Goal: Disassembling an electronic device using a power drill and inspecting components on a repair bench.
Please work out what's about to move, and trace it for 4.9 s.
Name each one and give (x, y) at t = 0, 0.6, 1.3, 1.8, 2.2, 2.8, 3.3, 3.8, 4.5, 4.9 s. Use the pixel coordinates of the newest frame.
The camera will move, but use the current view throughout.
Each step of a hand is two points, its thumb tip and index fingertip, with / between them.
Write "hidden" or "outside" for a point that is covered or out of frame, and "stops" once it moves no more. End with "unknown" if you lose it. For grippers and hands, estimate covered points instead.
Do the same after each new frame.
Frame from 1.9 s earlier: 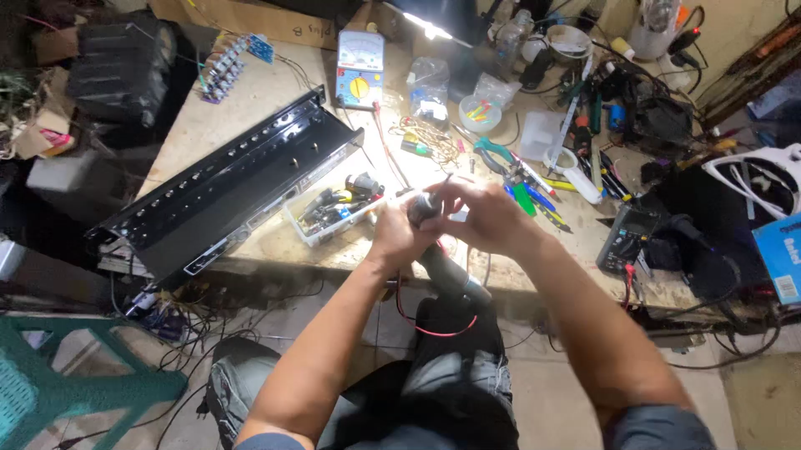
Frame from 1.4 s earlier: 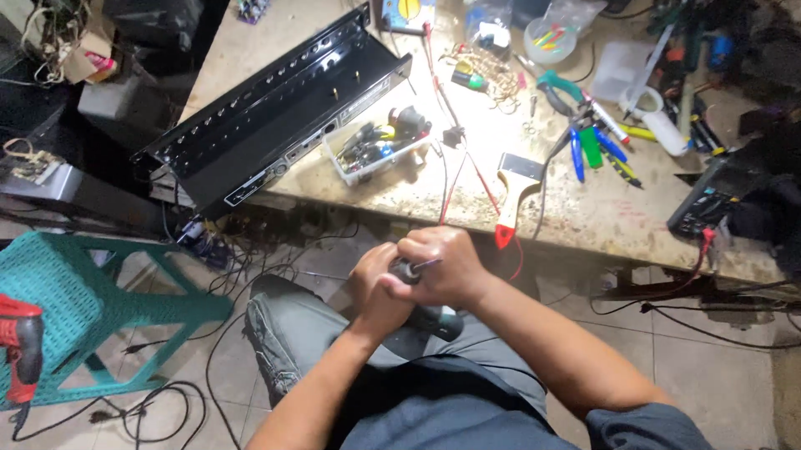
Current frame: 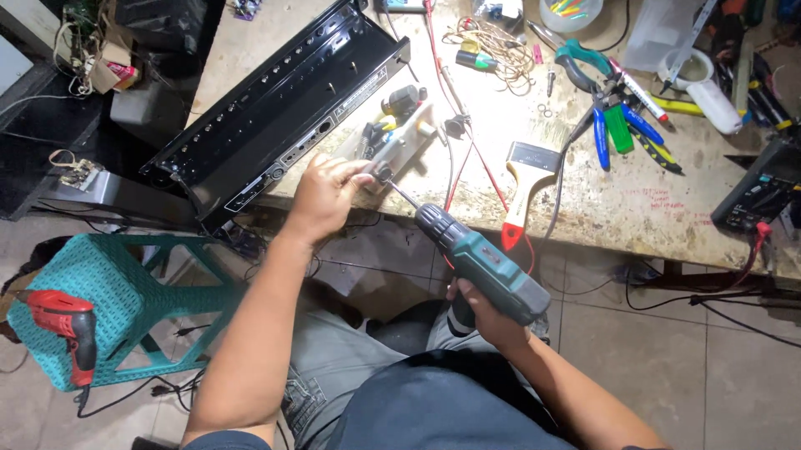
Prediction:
teal cordless drill: (488, 266) (483, 261) (485, 261) (489, 261) (487, 257) (485, 259) (482, 256) (475, 247) (485, 228) (489, 221)
small black socket connector: (383, 172) (386, 174) (388, 177) (388, 178) (384, 173) (377, 167) (371, 162) stops
left hand: (373, 180)/(372, 171) (372, 179)/(375, 171) (377, 181)/(380, 172) (375, 180)/(379, 171) (377, 183)/(382, 165) (387, 181)/(380, 180) (367, 151)/(362, 151) (369, 155)/(364, 154) (371, 153)/(365, 150) (369, 149)/(362, 147)
right hand: (464, 271)/(451, 294) (443, 265)/(441, 281) (439, 267)/(446, 278) (461, 266)/(452, 290) (453, 265)/(449, 286) (449, 268)/(444, 292) (444, 262)/(440, 278) (430, 260)/(437, 270) (448, 246)/(447, 269) (453, 242)/(447, 268)

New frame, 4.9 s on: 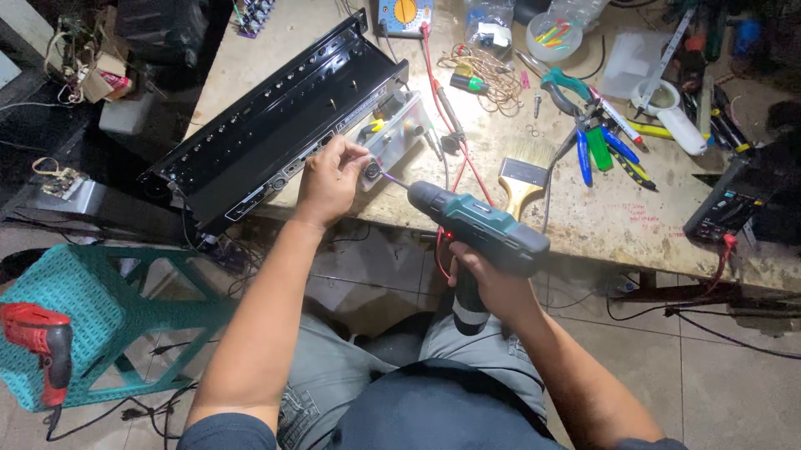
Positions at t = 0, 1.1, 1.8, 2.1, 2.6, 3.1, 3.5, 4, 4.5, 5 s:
teal cordless drill: (483, 229) (522, 254) (580, 217) (592, 194) (587, 200) stops
clear plastic box of electronic parts: (389, 134) (396, 142) (390, 145) (395, 143) (387, 150) (380, 144) (380, 143) stops
small black socket connector: (372, 170) hidden hidden hidden hidden hidden hidden hidden (401, 200) (407, 190)
left hand: (369, 159)/(363, 157) (402, 182)/(402, 182) (404, 204)/(404, 192) (376, 194)/(367, 168) (372, 203)/(367, 167) (365, 186)/(362, 156) (368, 191)/(366, 160) (384, 202)/(366, 155) (382, 196)/(369, 161) (384, 196)/(379, 172)
right hand: (451, 247)/(444, 273) (488, 269)/(478, 292) (566, 267)/(585, 239) (617, 235)/(623, 175) (564, 215)/(576, 177) (402, 197)/(406, 194) (391, 204)/(398, 182) (394, 211)/(411, 185) (386, 205)/(395, 192) (408, 203)/(421, 193)

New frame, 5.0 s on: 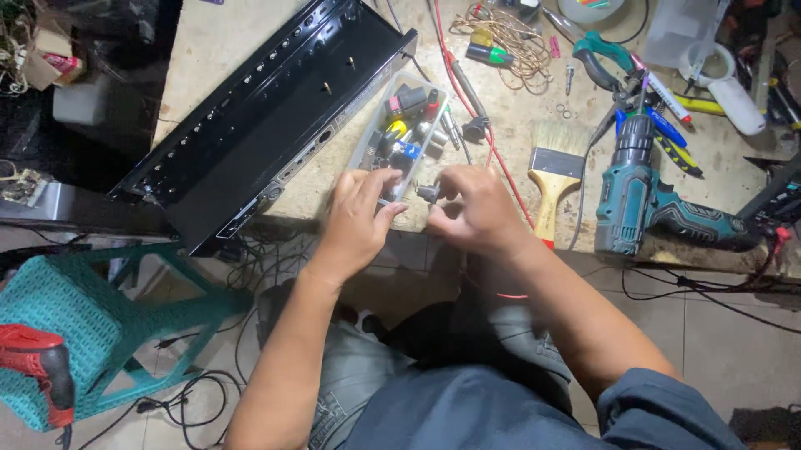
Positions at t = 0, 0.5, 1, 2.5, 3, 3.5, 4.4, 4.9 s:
paintbrush with red-tipped handle: (553, 177) (553, 177) (589, 169) (579, 144) (571, 158) stops
small black socket connector: (428, 194) (405, 242) (385, 259) (386, 282) (422, 294) (433, 298) stops
left hand: (404, 205)/(397, 176) (387, 235)/(407, 235) (373, 261)/(379, 246) (366, 274)/(392, 277) (420, 294)/(418, 284) (432, 301)/(427, 297) (410, 287)/(417, 283) (436, 316)/(421, 308)
right hand: (430, 209)/(445, 196) (516, 248)/(501, 206) (580, 198)/(599, 172) (575, 120)/(615, 105) (430, 304)/(427, 286) (446, 301)/(440, 296) (441, 294)/(438, 295) (450, 293)/(439, 295)

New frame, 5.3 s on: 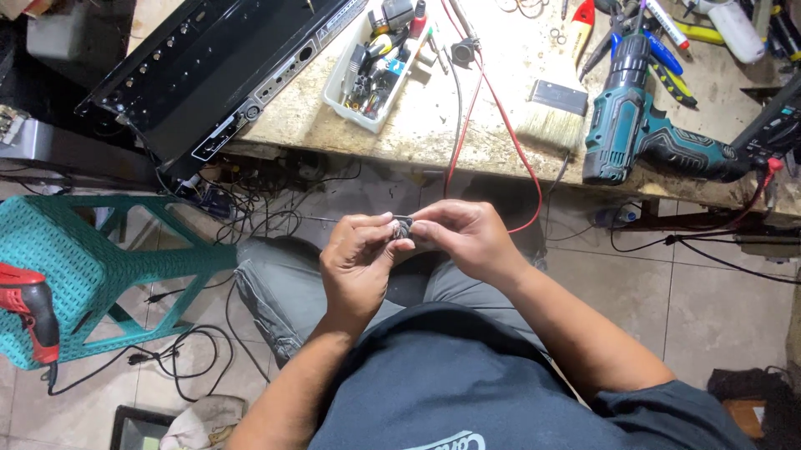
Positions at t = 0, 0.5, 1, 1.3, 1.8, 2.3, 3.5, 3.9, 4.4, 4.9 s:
teal cordless drill: (627, 122) (627, 122) (627, 122) (627, 122) (627, 122) (627, 122) (646, 128) (639, 125) (645, 121) (645, 121)
small black socket connector: (402, 229) (399, 231) (394, 232) (395, 234) (399, 238) (401, 229) (524, 68) stops
small black socket connector: (464, 53) (464, 53) (464, 53) (464, 53) (464, 53) (464, 53) hidden (481, 53) (455, 115) (436, 187)
left hand: (407, 239)/(393, 227) (401, 234)/(386, 234) (398, 235)/(383, 235) (394, 232)/(390, 234) (386, 231)/(387, 237) (387, 220)/(398, 225) (475, 33)/(479, 20) (476, 50)/(464, 55) (449, 126)/(444, 136) (425, 191)/(422, 193)
right hand: (410, 228)/(404, 225) (411, 212)/(403, 215) (410, 223)/(402, 224) (411, 222)/(405, 222) (410, 223)/(406, 222) (432, 210)/(414, 204) (660, 178)/(679, 99) (655, 171)/(679, 99) (590, 147)/(604, 110) (447, 196)/(432, 180)

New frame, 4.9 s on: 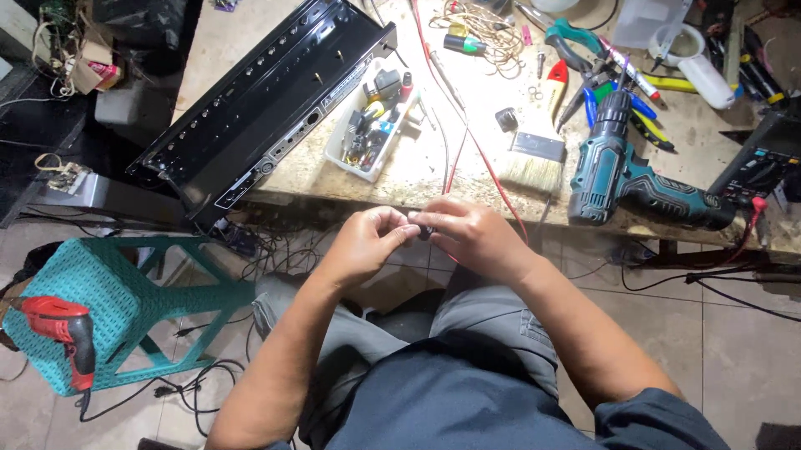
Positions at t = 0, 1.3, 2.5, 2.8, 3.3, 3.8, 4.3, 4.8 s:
small black socket connector: (421, 228) (431, 198) (379, 171) (380, 166) (369, 160) (371, 166) (369, 158) (362, 156)
left hand: (414, 232)/(412, 233) (372, 177)/(372, 164) (348, 169)/(341, 162) (349, 168)/(342, 161) (346, 168)/(341, 160) (350, 166)/(343, 158) (353, 169)/(346, 160) (352, 170)/(353, 154)
right hand: (433, 235)/(417, 222) (425, 216)/(430, 187) (370, 185)/(380, 165) (374, 180)/(385, 156) (365, 173)/(376, 151) (365, 185)/(372, 155) (373, 178)/(364, 148) (374, 169)/(365, 154)

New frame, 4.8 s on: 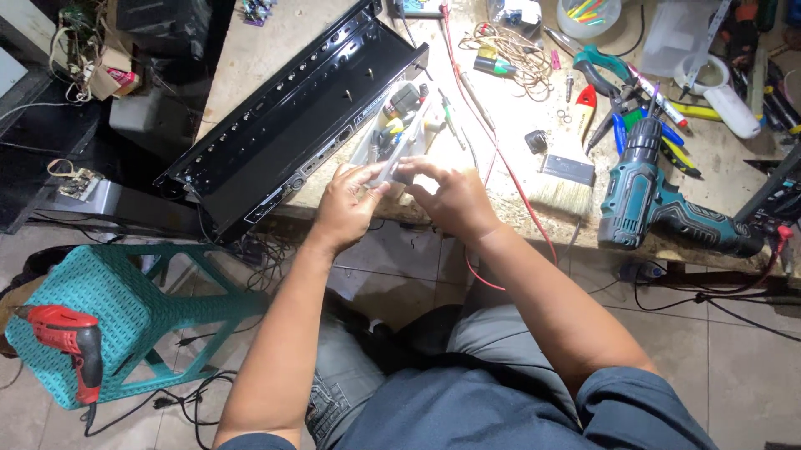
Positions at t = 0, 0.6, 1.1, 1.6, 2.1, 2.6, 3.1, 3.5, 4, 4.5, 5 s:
teal cordless drill: (640, 195) (640, 195) (640, 195) (640, 195) (640, 195) (639, 192) (697, 270) (563, 295) (554, 289) (543, 288) (543, 272)
clear plastic box of electronic parts: (398, 135) (395, 133) (395, 133) (396, 132) (409, 145) stops
left hand: (387, 187)/(388, 171) (390, 183)/(387, 168) (392, 183)/(392, 168) (389, 183)/(390, 165) (415, 204)/(415, 181) (468, 186)/(466, 192) (452, 234)/(449, 233) (415, 224)/(423, 223) (420, 219)/(425, 222) (426, 213)/(429, 222) (436, 212)/(429, 216)
right hand: (409, 187)/(402, 172) (400, 190)/(406, 189) (403, 183)/(406, 187) (409, 192)/(400, 186) (479, 227)/(477, 200) (661, 230)/(670, 166) (714, 306)/(680, 241) (549, 332)/(546, 263) (516, 321)/(517, 286) (510, 315)/(508, 292) (516, 300)/(506, 279)

